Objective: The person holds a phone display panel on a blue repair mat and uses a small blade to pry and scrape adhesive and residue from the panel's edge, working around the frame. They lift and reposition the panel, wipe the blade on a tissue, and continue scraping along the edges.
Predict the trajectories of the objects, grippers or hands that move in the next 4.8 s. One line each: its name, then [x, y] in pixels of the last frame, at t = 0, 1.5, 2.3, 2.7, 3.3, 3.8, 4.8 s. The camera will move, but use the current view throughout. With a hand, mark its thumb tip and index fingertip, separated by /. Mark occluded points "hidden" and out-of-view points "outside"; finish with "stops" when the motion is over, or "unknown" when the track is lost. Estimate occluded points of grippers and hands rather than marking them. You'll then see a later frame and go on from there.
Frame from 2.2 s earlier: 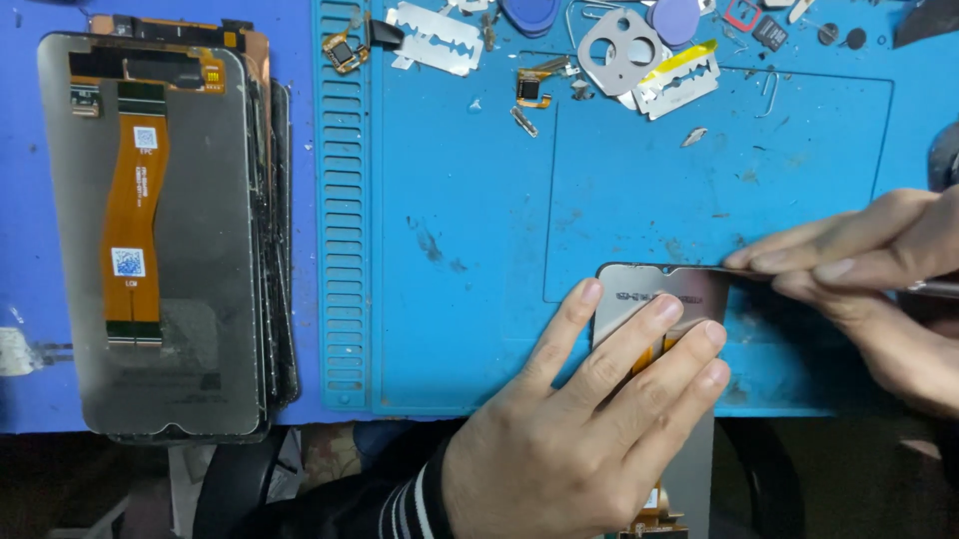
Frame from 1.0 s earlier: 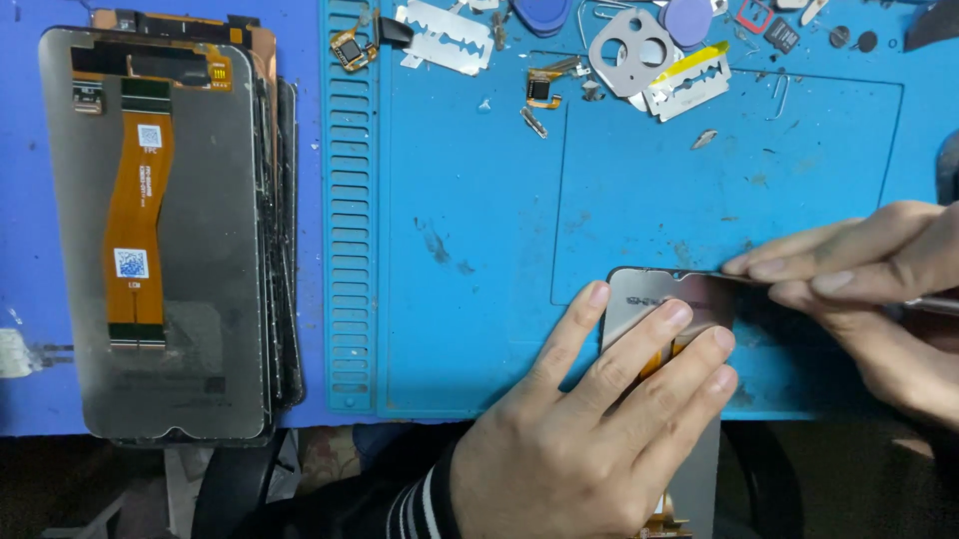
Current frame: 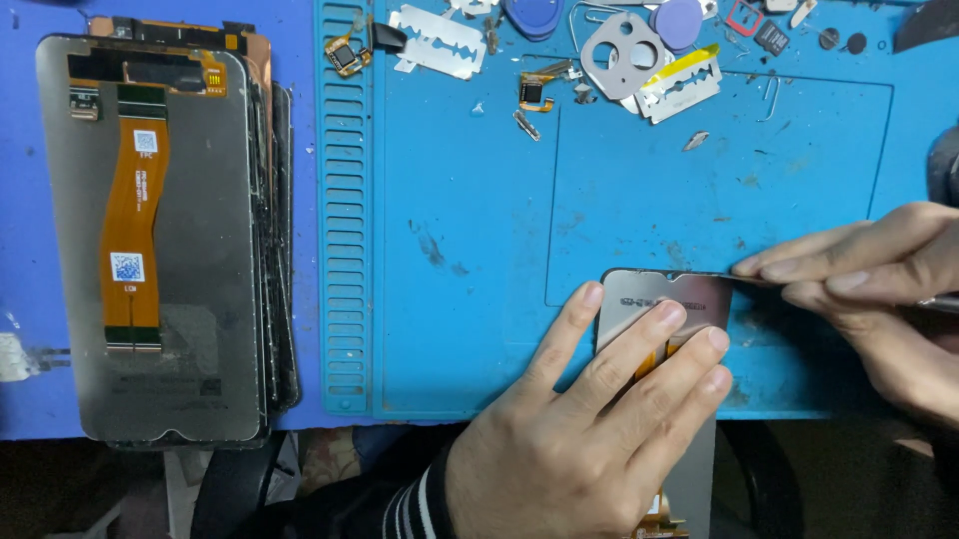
phone display panel with orange flex cable: [658, 406] [653, 407] [653, 412] [663, 415] [586, 326] [649, 316] [638, 289]
metal-handled craft knife: [863, 295] [852, 318] [883, 289] [872, 325] [900, 358] [958, 362] [930, 382]
left hand: [682, 435]/[721, 371] [685, 436]/[716, 371] [682, 435]/[715, 380] [710, 497]/[765, 469] [448, 441]/[514, 339] [658, 353]/[719, 295] [761, 334]/[787, 326]
right hand: [801, 284]/[804, 306] [780, 291]/[770, 313] [815, 281]/[799, 272] [786, 314]/[833, 296] [793, 339]/[844, 311] [854, 332]/[900, 324] [826, 326]/[861, 342]

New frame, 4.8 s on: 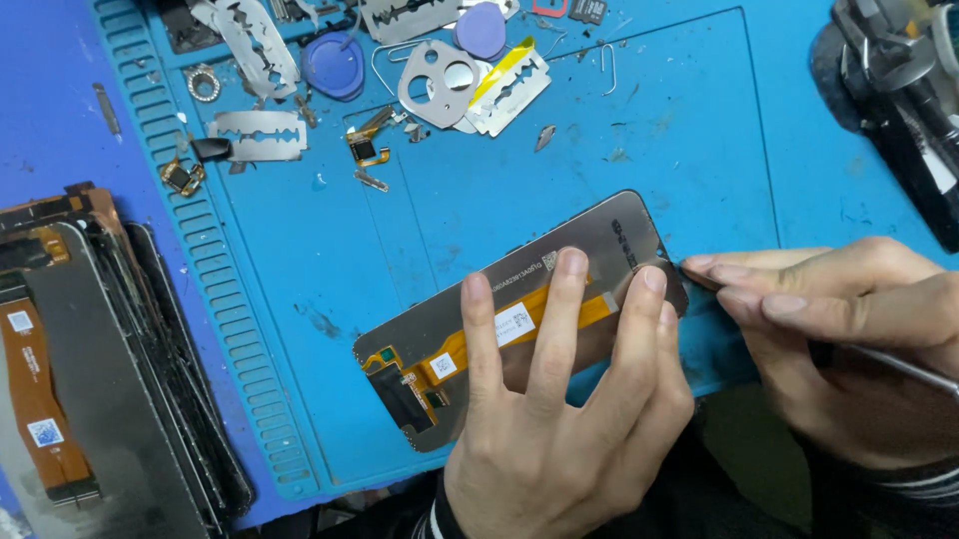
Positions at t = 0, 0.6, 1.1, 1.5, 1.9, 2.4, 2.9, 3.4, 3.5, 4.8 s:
metal-handled craft knife: [839, 338] [839, 337] [827, 335] [808, 397] [816, 391] [826, 340] [821, 325] [829, 277] [838, 280] [833, 270]
right hand: [732, 300]/[762, 312] [736, 295]/[786, 311] [716, 289]/[763, 297] [719, 350]/[726, 333] [725, 360]/[722, 333] [739, 307]/[770, 321] [717, 286]/[774, 299] [721, 264]/[790, 259] [735, 272]/[798, 258] [715, 267]/[794, 255]

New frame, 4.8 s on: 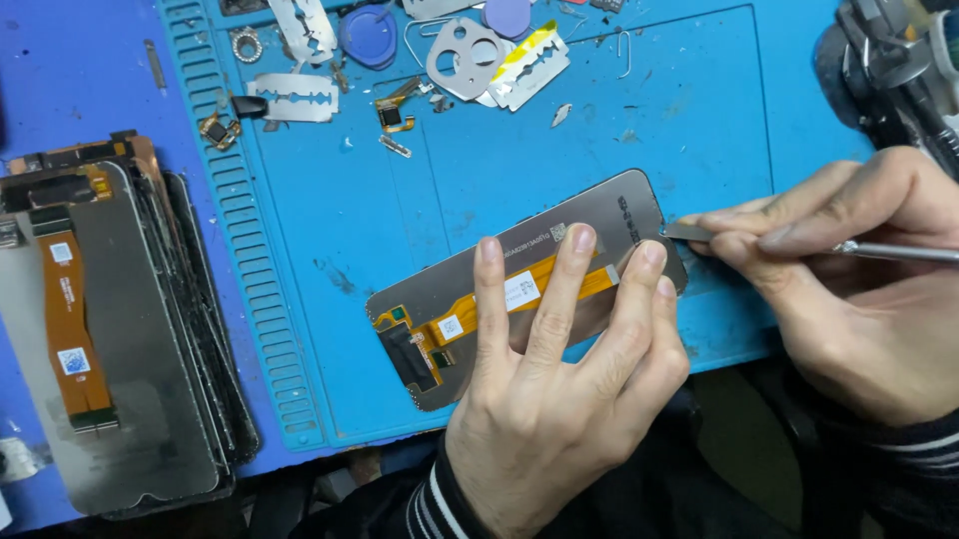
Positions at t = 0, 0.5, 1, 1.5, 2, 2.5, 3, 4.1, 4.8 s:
metal-handled craft knife: [839, 247] [851, 261] [852, 266] [853, 255] [852, 255] [847, 257] [913, 251] [828, 214] [840, 219]
left hand: [657, 306]/[660, 290] [656, 314]/[663, 295] [664, 311]/[661, 298] [660, 311]/[660, 295] [659, 314]/[664, 295] [655, 310]/[667, 293] [651, 328]/[673, 278] [643, 278]/[651, 253] [646, 286]/[649, 261]
right hand: [722, 245]/[801, 232] [738, 260]/[813, 252] [734, 258]/[815, 254] [734, 254]/[815, 241] [731, 250]/[815, 242] [724, 252]/[809, 253] [785, 235]/[888, 220] [711, 220]/[788, 202] [728, 234]/[800, 213]

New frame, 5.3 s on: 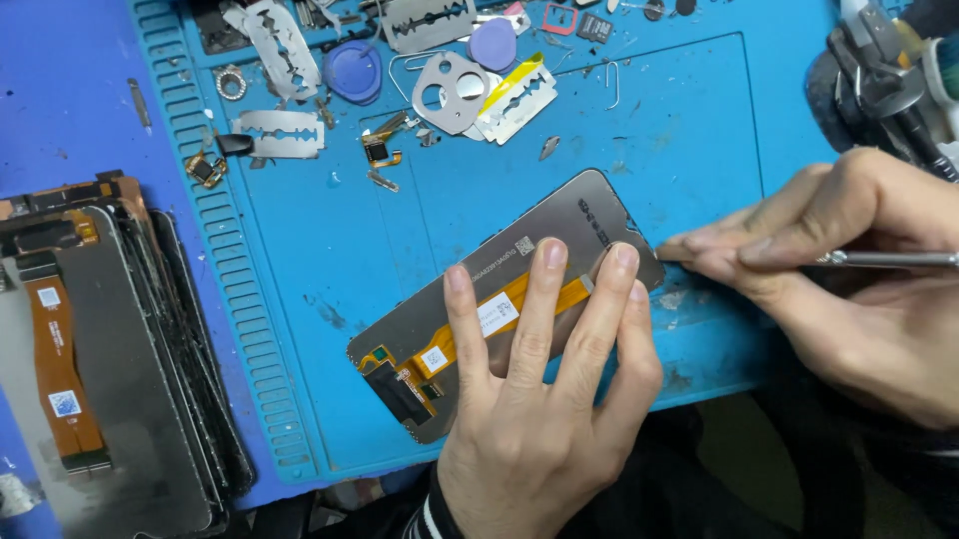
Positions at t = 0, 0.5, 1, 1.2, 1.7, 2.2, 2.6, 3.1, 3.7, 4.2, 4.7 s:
phone display panel with orange flex cable: [505, 305] [504, 305] [504, 307] [502, 306] [503, 306] [501, 306] [504, 307] [504, 306] [500, 326] stops
metal-handled craft knife: [829, 258] [891, 239] [830, 240] [827, 251] [834, 275] [831, 265] [838, 286] [843, 264] [842, 256] [807, 374] [787, 402]
left hand: [629, 321]/[636, 297] [621, 325]/[635, 303] [626, 320]/[633, 303] [627, 324]/[632, 303] [624, 320]/[628, 306] [620, 321]/[628, 308] [622, 318]/[628, 304] [616, 327]/[627, 303] [649, 331]/[661, 337] [609, 307]/[609, 288] [604, 315]/[606, 305]
right hand: [714, 272]/[784, 268] [770, 243]/[863, 203] [710, 251]/[795, 237] [708, 257]/[790, 258] [718, 273]/[800, 280] [711, 268]/[792, 264] [717, 294]/[795, 294] [719, 271]/[798, 269] [755, 255]/[796, 232] [725, 339]/[690, 324] [708, 391]/[696, 349]

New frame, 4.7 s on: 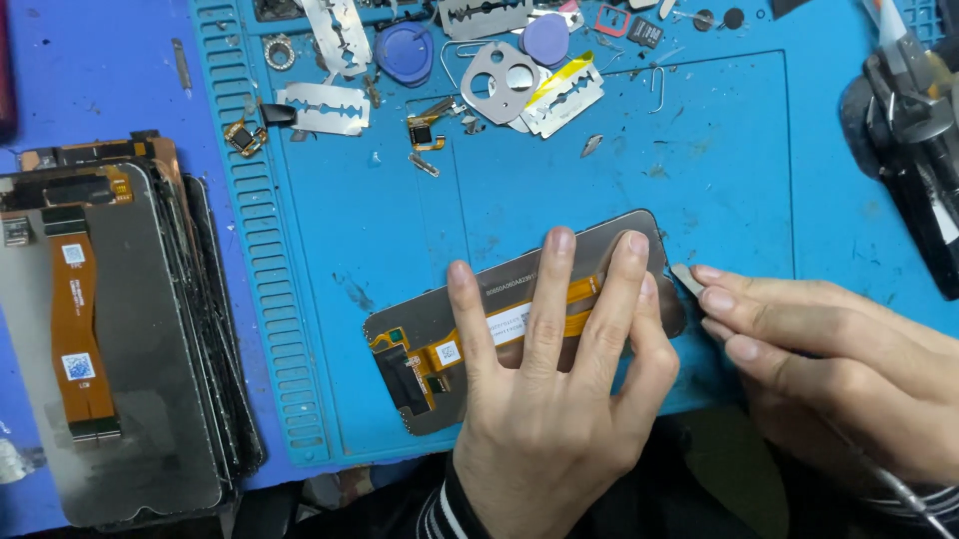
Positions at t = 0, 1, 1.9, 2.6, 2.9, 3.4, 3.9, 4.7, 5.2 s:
metal-handled craft knife: [817, 412] [812, 423] [822, 417] [842, 237] [849, 264] [847, 243] [849, 273] [856, 292] [852, 274]
right hand: [733, 396]/[728, 353] [722, 393]/[720, 359] [729, 354]/[734, 341] [742, 237]/[814, 227] [745, 264]/[816, 248] [736, 240]/[818, 237] [736, 268]/[819, 264] [745, 285]/[828, 293] [735, 259]/[829, 271]

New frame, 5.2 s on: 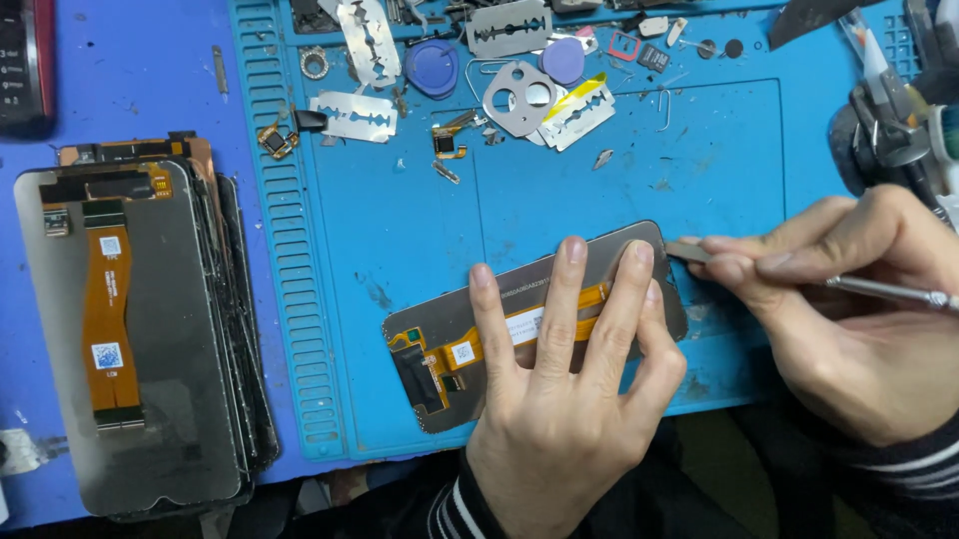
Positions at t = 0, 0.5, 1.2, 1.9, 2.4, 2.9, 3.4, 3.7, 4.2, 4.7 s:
metal-handled craft knife: [830, 280] [835, 296] [834, 284] [833, 286] [830, 292] [831, 310] [831, 309] [831, 310] [836, 316] [826, 315]
right hand: [724, 268]/[810, 277] [729, 285]/[812, 296] [721, 270]/[808, 289] [723, 271]/[813, 290] [716, 273]/[806, 293] [721, 296]/[804, 313] [720, 294]/[809, 300] [720, 292]/[809, 296] [721, 294]/[809, 311] [716, 293]/[808, 303]

